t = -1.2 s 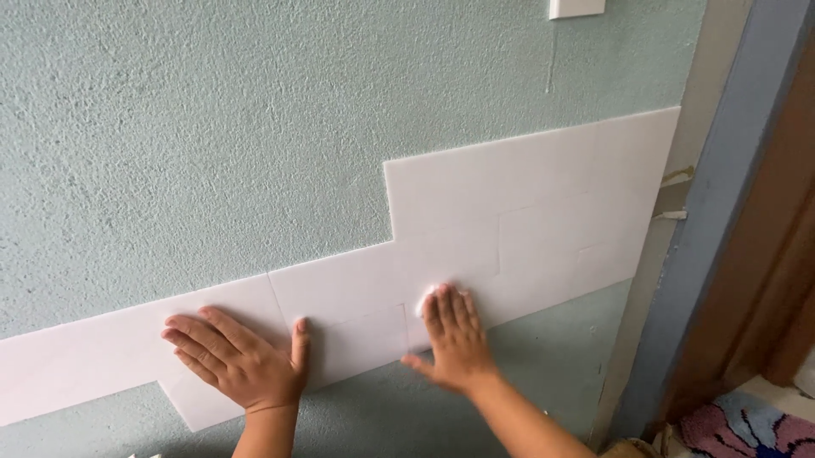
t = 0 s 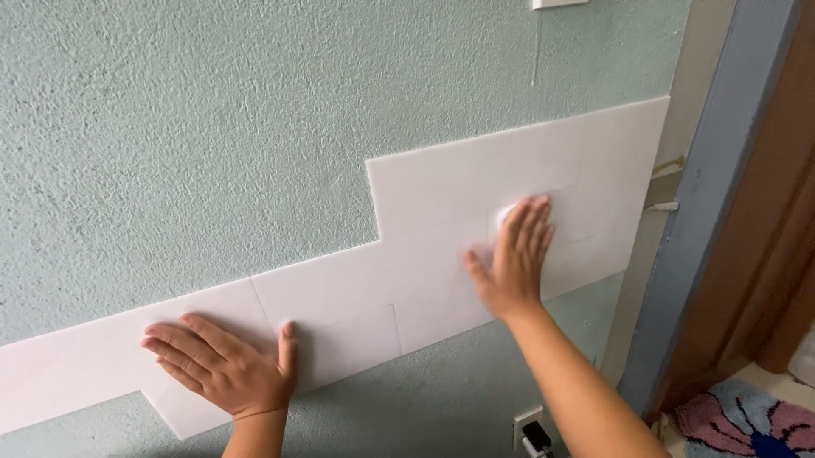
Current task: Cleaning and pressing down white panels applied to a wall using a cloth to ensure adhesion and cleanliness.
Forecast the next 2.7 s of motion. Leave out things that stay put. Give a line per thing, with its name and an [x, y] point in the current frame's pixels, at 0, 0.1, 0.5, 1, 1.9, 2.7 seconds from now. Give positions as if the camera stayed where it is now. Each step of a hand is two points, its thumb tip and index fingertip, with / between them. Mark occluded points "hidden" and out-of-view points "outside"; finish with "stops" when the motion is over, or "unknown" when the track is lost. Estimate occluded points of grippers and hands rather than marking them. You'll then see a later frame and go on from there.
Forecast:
small white cloth: [512, 215] [496, 234] [490, 273] [486, 286] [506, 265] [490, 284]
right hand: [467, 252]/[528, 201] [454, 274]/[509, 221] [483, 289]/[491, 263] [492, 292]/[494, 271] [513, 262]/[513, 259] [494, 278]/[490, 277]

